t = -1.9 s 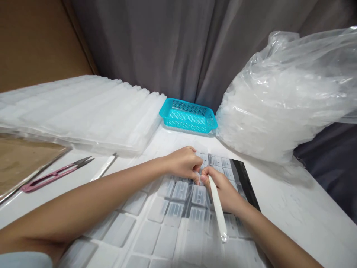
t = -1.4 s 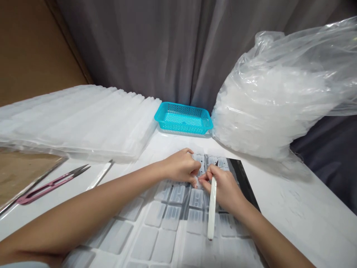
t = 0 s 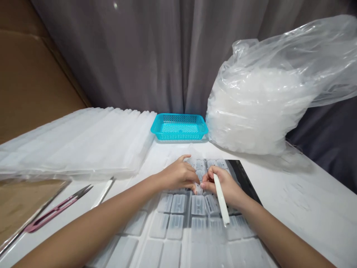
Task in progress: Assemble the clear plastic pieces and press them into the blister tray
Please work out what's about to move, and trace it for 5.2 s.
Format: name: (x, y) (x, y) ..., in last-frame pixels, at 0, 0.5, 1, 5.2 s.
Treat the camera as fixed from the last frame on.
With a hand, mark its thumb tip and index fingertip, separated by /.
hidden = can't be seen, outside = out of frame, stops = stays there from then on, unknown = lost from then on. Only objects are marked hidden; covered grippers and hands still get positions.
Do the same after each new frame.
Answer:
white pen-style craft knife: (221, 198) (217, 198) (209, 205) (249, 211)
clear plastic blister tray: (181, 222) (181, 222) (181, 222) (188, 217)
right hand: (201, 184)/(213, 180) (199, 184)/(211, 180) (200, 187)/(207, 188) (217, 224)/(224, 228)

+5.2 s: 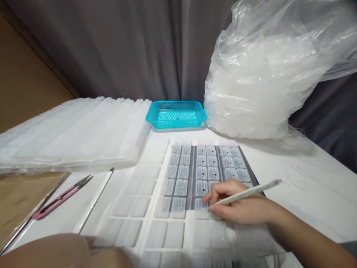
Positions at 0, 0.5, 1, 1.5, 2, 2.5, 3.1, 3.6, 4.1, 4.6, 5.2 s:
white pen-style craft knife: (244, 194) (234, 194) (249, 245) (242, 203) (235, 187) (236, 198) (244, 266) (259, 234) (257, 238) (256, 247) (256, 227)
clear plastic blister tray: (184, 203) (184, 203) (186, 203) (184, 193) (180, 189) stops
right hand: (213, 208)/(219, 211) (208, 208)/(215, 212) (230, 196)/(223, 196) (225, 181)/(223, 175) (208, 198)/(212, 204) (206, 208)/(209, 214) (212, 215)/(206, 218) (219, 240)/(219, 243) (217, 244)/(218, 248) (214, 246)/(215, 251) (212, 222)/(213, 228)

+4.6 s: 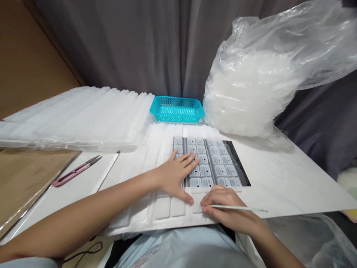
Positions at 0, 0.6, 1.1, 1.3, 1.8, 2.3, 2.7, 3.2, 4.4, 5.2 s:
white pen-style craft knife: (234, 208) (235, 192) (213, 205) (208, 217) (223, 180) (206, 181) (199, 220) (199, 165) (199, 199) (196, 151)
clear plastic blister tray: (177, 172) (177, 172) (177, 172) (177, 172) (177, 172) (176, 176) (176, 177) stops
left hand: (194, 203)/(200, 160) (177, 214)/(200, 166) (174, 213)/(199, 168) (174, 213)/(199, 168) (172, 207)/(195, 164) (174, 193)/(190, 156) (173, 194)/(184, 152) (172, 193)/(183, 152) (173, 193)/(182, 151) (175, 174)/(179, 142)
right hand: (203, 209)/(203, 212) (203, 189)/(204, 194) (183, 208)/(183, 215) (178, 218)/(179, 223) (194, 178)/(196, 183) (181, 188)/(183, 194) (191, 183)/(184, 187) (178, 173)/(181, 178) (179, 179)/(179, 183) (178, 159)/(182, 162)

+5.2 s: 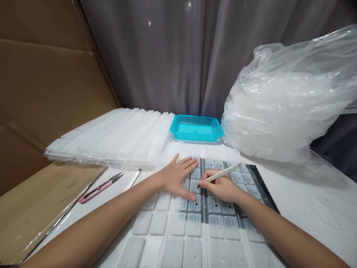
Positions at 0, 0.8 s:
white pen-style craft knife: (219, 175) (228, 160)
right hand: (199, 182)/(204, 187) (213, 163)/(215, 167)

